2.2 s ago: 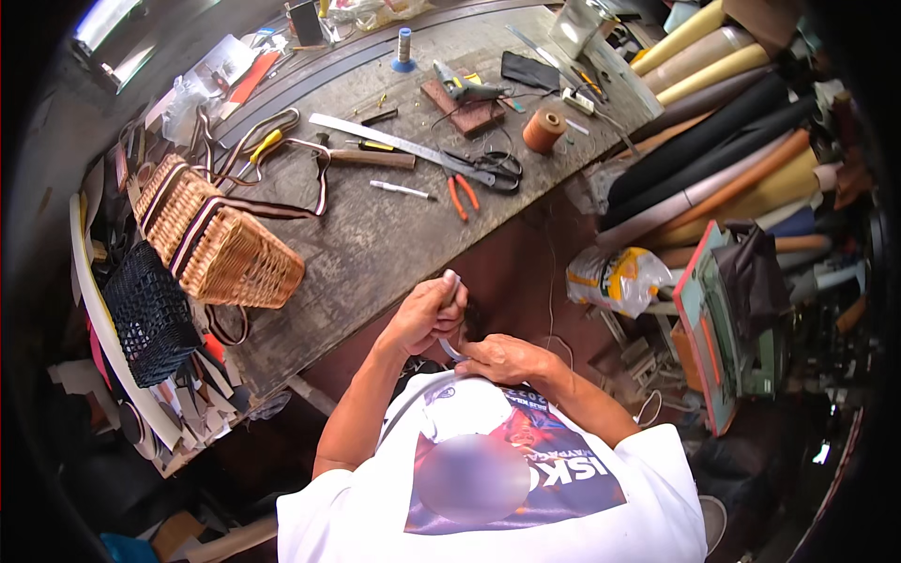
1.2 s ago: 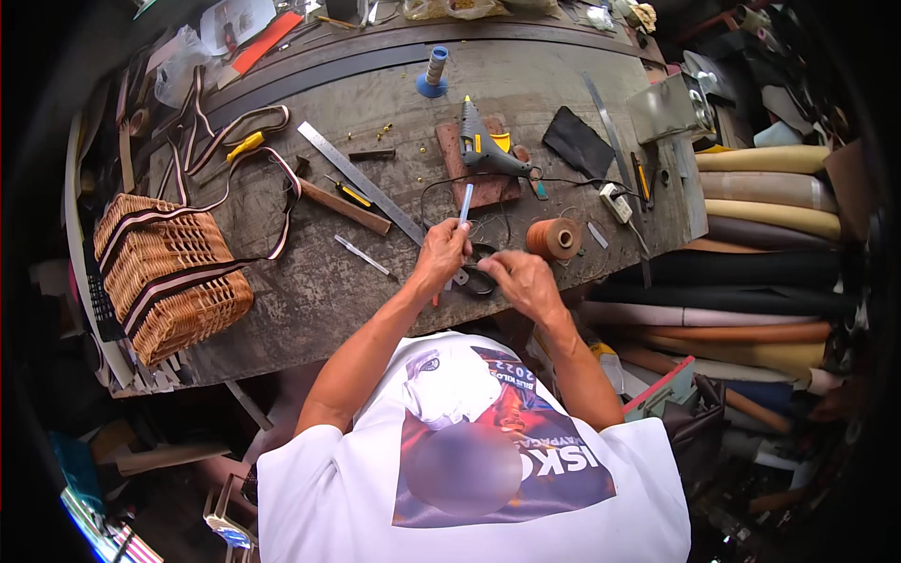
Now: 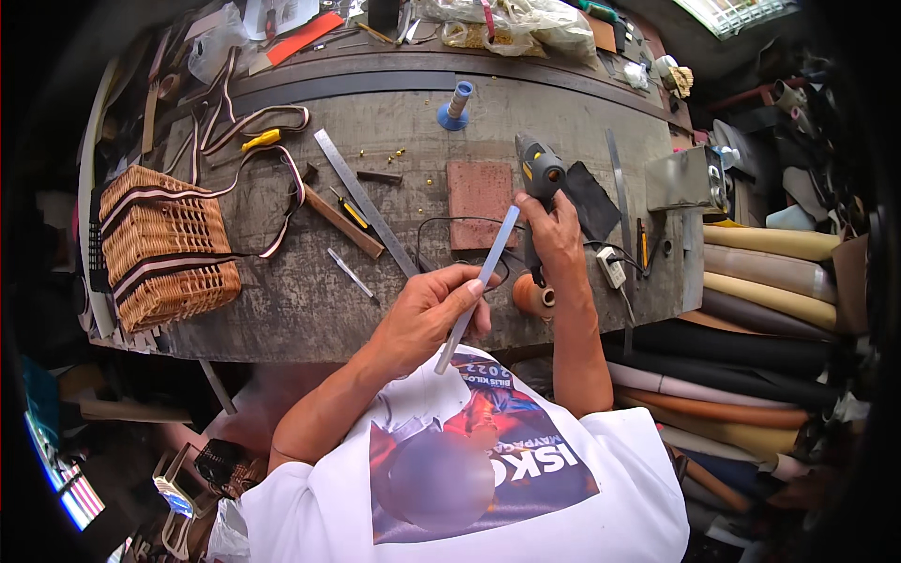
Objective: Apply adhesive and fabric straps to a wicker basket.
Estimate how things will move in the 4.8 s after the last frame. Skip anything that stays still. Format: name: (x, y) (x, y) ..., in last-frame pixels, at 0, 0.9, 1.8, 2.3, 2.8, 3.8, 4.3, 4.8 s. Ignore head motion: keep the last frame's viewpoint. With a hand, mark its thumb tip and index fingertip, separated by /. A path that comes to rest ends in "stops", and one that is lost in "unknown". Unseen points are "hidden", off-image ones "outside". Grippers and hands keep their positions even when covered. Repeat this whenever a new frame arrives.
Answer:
translucent glue stick: (480, 284) (471, 290) (450, 332) (476, 328) (408, 337) (226, 320) (207, 265) (193, 262)
gray and yellow hot glue gun: (539, 169) (517, 178) (480, 184) (423, 200) (312, 242) (172, 238) (170, 210) (164, 210)
left hand: (479, 283)/(498, 282) (472, 273)/(501, 278) (463, 288)/(471, 291) (454, 275)/(461, 275) (338, 327)/(362, 306) (128, 213)/(132, 194) (121, 210)/(126, 192) (119, 212)/(127, 199)
right hand: (524, 196)/(527, 200) (494, 214)/(524, 190) (467, 226)/(506, 179) (432, 258)/(447, 197) (333, 286)/(336, 259) (194, 276)/(188, 230) (191, 243)/(184, 200) (187, 226)/(176, 199)

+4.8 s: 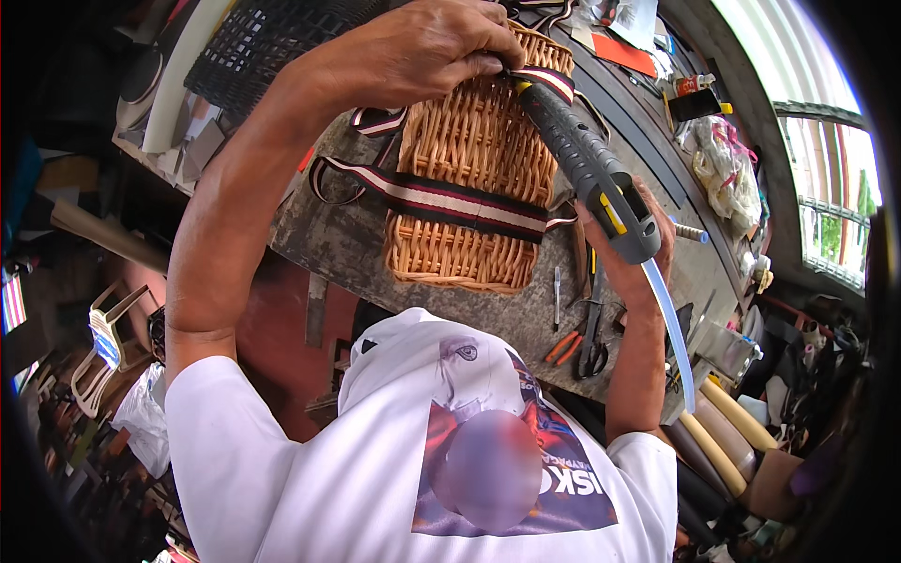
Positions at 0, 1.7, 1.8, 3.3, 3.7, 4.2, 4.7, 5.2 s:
translucent glue stick: (676, 334) (681, 316) (681, 317) (679, 319) (690, 324) (685, 326) (691, 327) (636, 355)
gray and yellow hot glue gun: (594, 176) (607, 157) (607, 158) (606, 170) (608, 171) (608, 170) (608, 170) (580, 182)
left hand: (502, 71)/(515, 65) (498, 70)/(521, 58) (498, 69)/(521, 58) (481, 66)/(512, 52) (483, 64)/(517, 55) (486, 63)/(516, 52) (488, 64)/(517, 54) (503, 64)/(519, 57)
right hand: (582, 207)/(608, 177) (583, 199)/(607, 172) (583, 201)/(607, 173) (581, 214)/(604, 177) (586, 215)/(607, 178) (593, 211)/(611, 185) (591, 219)/(612, 188) (584, 226)/(609, 174)

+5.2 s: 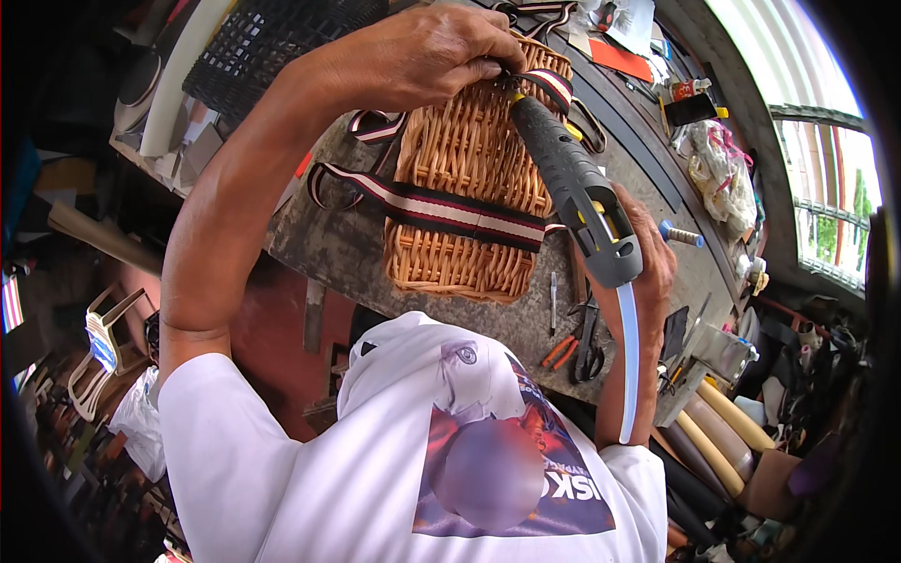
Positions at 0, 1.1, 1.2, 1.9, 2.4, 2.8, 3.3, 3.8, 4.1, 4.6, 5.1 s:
translucent glue stick: (632, 360) (610, 377) (612, 372) (631, 377) (653, 371) (654, 370) (641, 385) (651, 367) (652, 366) (643, 386) (609, 396)
gray and yellow hot glue gun: (577, 190) (576, 185) (577, 182) (584, 194) (596, 193) (598, 192) (602, 206) (600, 193) (600, 192) (591, 214) (574, 231)
striped fabric strap: (532, 79) (534, 80) (536, 79) (536, 80) (537, 82) (536, 82) (532, 84) (532, 83) (533, 82) (530, 86) (524, 96)
left hand: (502, 73)/(518, 66) (508, 71)/(525, 66) (510, 69)/(524, 67) (504, 70)/(523, 64) (504, 73)/(526, 67) (501, 74)/(526, 67) (492, 79)/(522, 69) (493, 79)/(520, 69) (495, 79)/(522, 70) (489, 81)/(518, 71) (486, 100)/(518, 84)
right hand: (580, 234)/(606, 183) (572, 231)/(600, 192) (573, 226)/(600, 190) (569, 235)/(600, 194) (574, 242)/(607, 206) (577, 239)/(607, 205) (589, 257)/(621, 209) (580, 242)/(615, 203) (580, 241)/(613, 204) (581, 258)/(614, 217) (570, 270)/(604, 217)

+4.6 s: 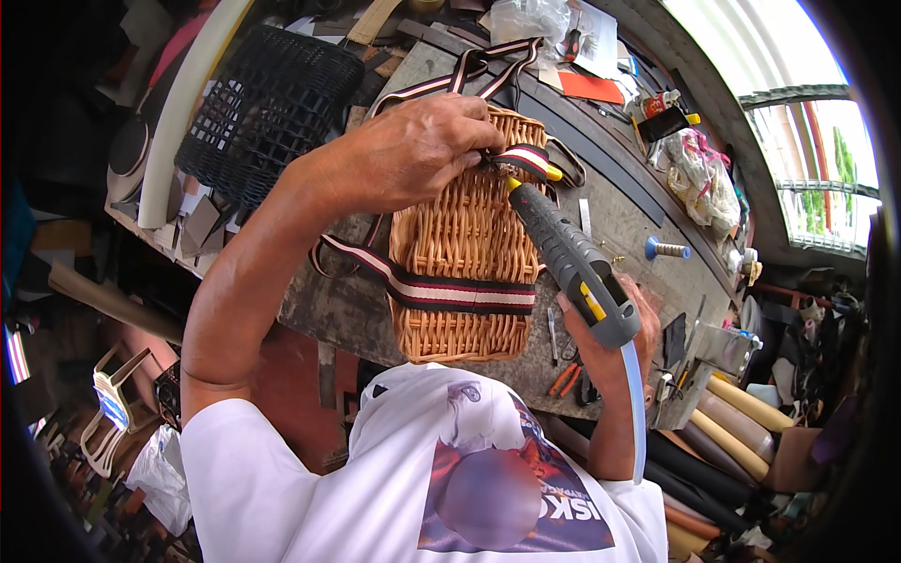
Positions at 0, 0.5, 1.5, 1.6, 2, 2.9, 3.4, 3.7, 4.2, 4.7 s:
translucent glue stick: (638, 411) (608, 424) (625, 428) (625, 428) (614, 430) (672, 397) (678, 392) (683, 394) (680, 401) (626, 438)
gray and yellow hot glue gun: (576, 265) (566, 279) (573, 286) (578, 286) (572, 285) (597, 251) (602, 248) (611, 248) (610, 257) (653, 314)
left hand: (471, 157)/(497, 142) (470, 177)/(498, 157) (467, 187)/(499, 163) (467, 187)/(500, 163) (463, 184)/(504, 163) (469, 166)/(508, 152) (473, 166)/(509, 149) (474, 167)/(509, 150) (472, 166)/(507, 151) (467, 166)/(497, 154)
right hand: (570, 305)/(597, 265) (562, 317)/(587, 267) (565, 332)/(589, 295) (568, 332)/(590, 296) (563, 330)/(588, 292) (577, 299)/(600, 273) (583, 299)/(607, 273) (586, 297)/(613, 275) (588, 304)/(613, 279) (643, 355)/(666, 315)

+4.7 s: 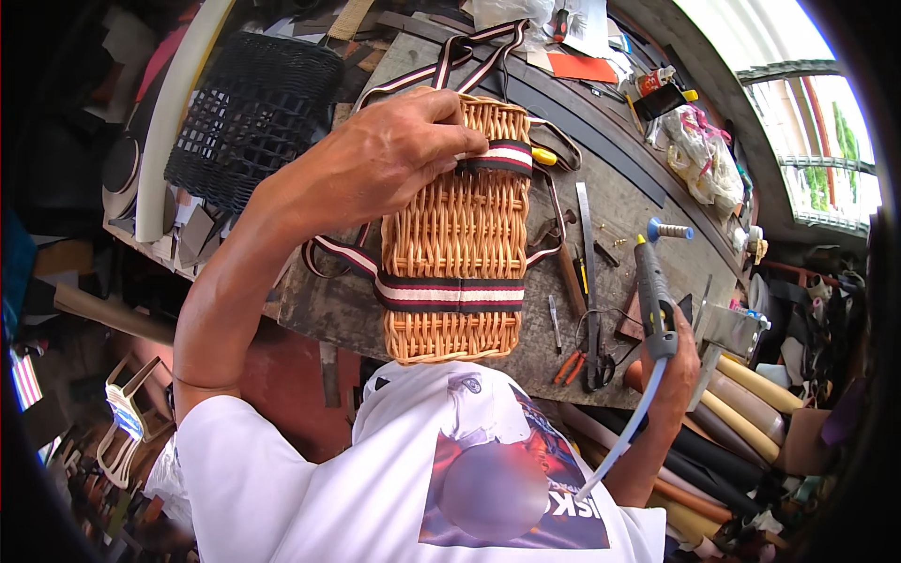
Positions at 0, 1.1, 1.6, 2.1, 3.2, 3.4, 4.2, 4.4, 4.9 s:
gray and yellow hot glue gun: (655, 300) (558, 330) (558, 330) (558, 330) (558, 330) (558, 330) (558, 330) hidden hidden
tan wicker basket: (455, 234) (456, 231) (456, 224) (457, 214) (453, 220) (451, 220) (453, 222) stops
striped fabric strap: (493, 155) (485, 159) (483, 180) (476, 190) (465, 174) (463, 170) (453, 160) (447, 162) (441, 155)
left hand: (446, 158)/(477, 143) (426, 182)/(466, 162) (440, 229)/(461, 177) (449, 248)/(453, 192) (435, 259)/(449, 183) (429, 255)/(448, 180) (413, 208)/(430, 141) (409, 192)/(418, 140) (387, 200)/(394, 132)
right hand: (646, 342)/(668, 301) (557, 215)/(560, 185) (531, 186)/(535, 190) (529, 191)/(544, 194) (474, 256)/(477, 192) (472, 247)/(479, 186) (432, 265)/(477, 169) (452, 221)/(482, 161) (458, 206)/(477, 158)

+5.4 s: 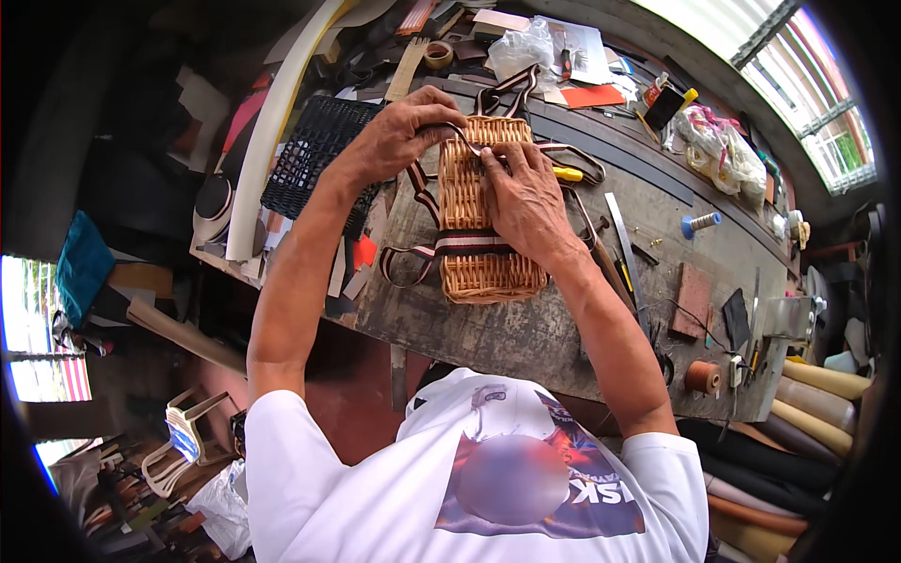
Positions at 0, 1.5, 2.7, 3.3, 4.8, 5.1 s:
gray and yellow hot glue gun: hidden (645, 307) (523, 237) (505, 239) (504, 243) (514, 243)
tan wicker basket: (490, 211) (491, 213) (469, 215) stops
striped fabric strap: (470, 145) (493, 154) (515, 159) stops
left hand: (451, 134)/(467, 120) (473, 127)/(481, 116) (509, 138)/(520, 127) (498, 132)/(509, 120) (507, 138)/(515, 127) (505, 142)/(514, 129)
right hand: (496, 186)/(491, 148) (629, 352)/(640, 323) (533, 282)/(551, 212) (514, 276)/(539, 209) (503, 288)/(536, 225) (517, 289)/(545, 230)

